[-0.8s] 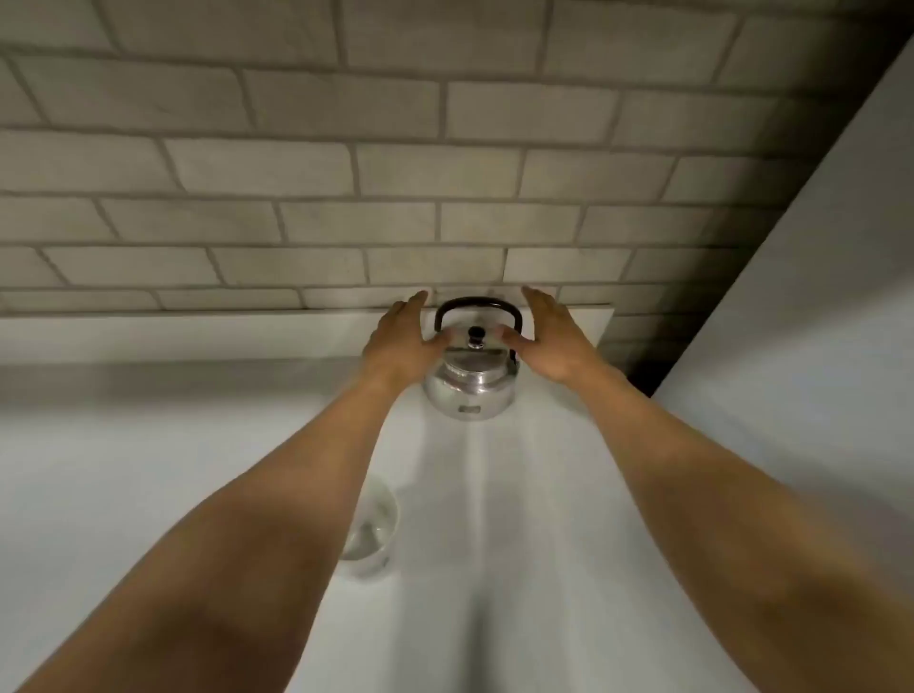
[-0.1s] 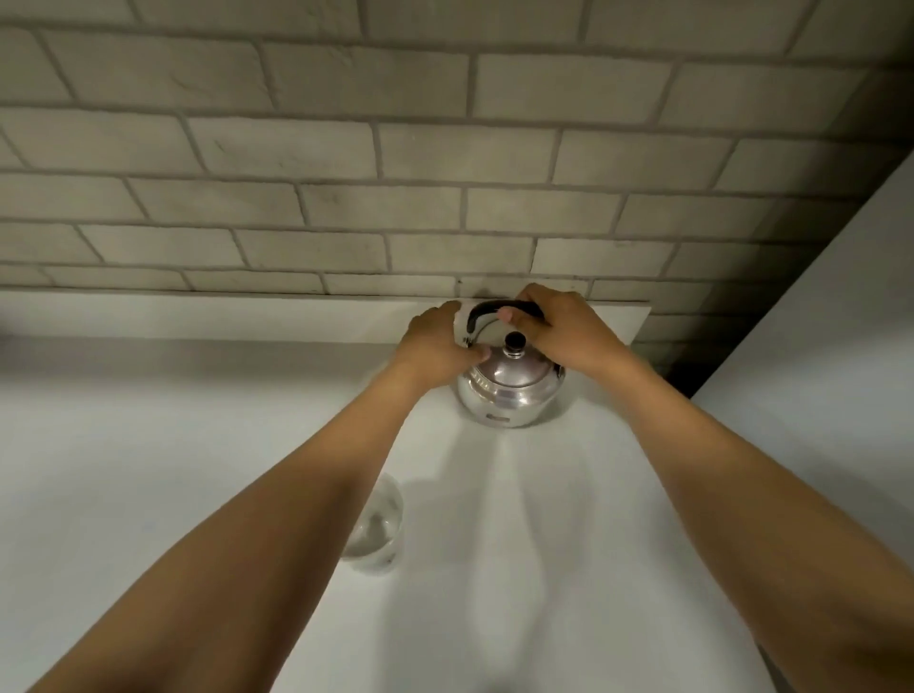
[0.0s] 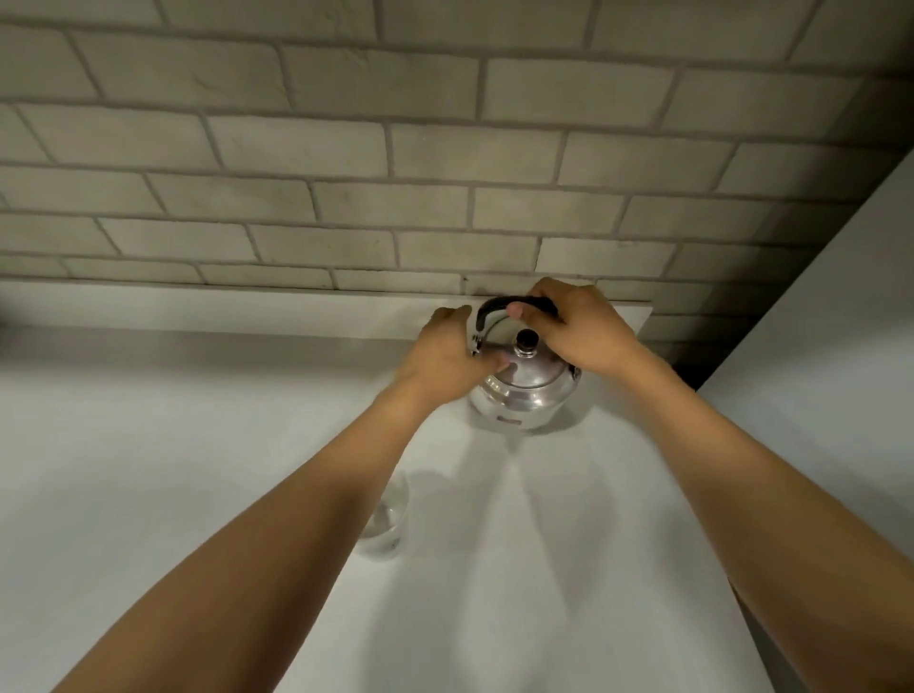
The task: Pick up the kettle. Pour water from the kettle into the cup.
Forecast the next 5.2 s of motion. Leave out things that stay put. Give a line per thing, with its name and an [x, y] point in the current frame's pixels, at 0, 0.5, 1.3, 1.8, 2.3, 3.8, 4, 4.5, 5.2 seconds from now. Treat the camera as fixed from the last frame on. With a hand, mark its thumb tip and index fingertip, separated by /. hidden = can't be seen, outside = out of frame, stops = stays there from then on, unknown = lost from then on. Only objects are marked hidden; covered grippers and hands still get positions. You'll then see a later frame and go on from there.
silver kettle with black handle: [523, 377] [558, 514] [522, 552] [516, 512] [520, 505] [539, 482] stops
left hand: [509, 357]/[482, 322] [531, 493]/[500, 436] [493, 545]/[456, 469] [489, 502]/[443, 443] [485, 501]/[432, 448] [487, 483]/[450, 438] [488, 483]/[448, 436] [490, 480]/[453, 435] [489, 480]/[468, 436]
right hand: [513, 303]/[530, 316] [543, 409]/[565, 420] [461, 460]/[491, 451] [394, 436]/[411, 423] [372, 447]/[396, 432] [371, 427]/[407, 406] [370, 428]/[405, 405] stops

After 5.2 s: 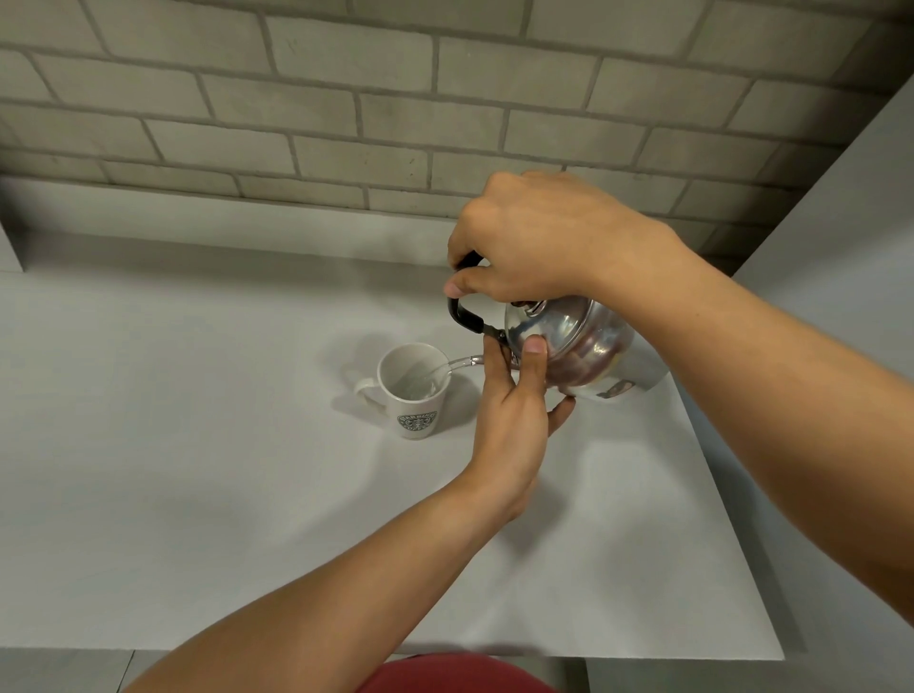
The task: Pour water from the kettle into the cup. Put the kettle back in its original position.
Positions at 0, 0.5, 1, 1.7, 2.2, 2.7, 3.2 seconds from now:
silver kettle with black handle: [580, 332] [574, 331] [566, 361] [570, 375] [553, 325] [518, 280] [501, 278]
left hand: [535, 333]/[511, 310] [530, 335]/[509, 311] [528, 354]/[490, 322] [513, 323]/[516, 311] [500, 258]/[497, 264] [485, 236]/[480, 236] [468, 243]/[466, 241]
right hand: [439, 276]/[462, 266] [434, 278]/[455, 267] [455, 286]/[466, 278] [574, 285]/[567, 276] [616, 264]/[610, 279] [559, 230]/[562, 251] [538, 238]/[537, 249]

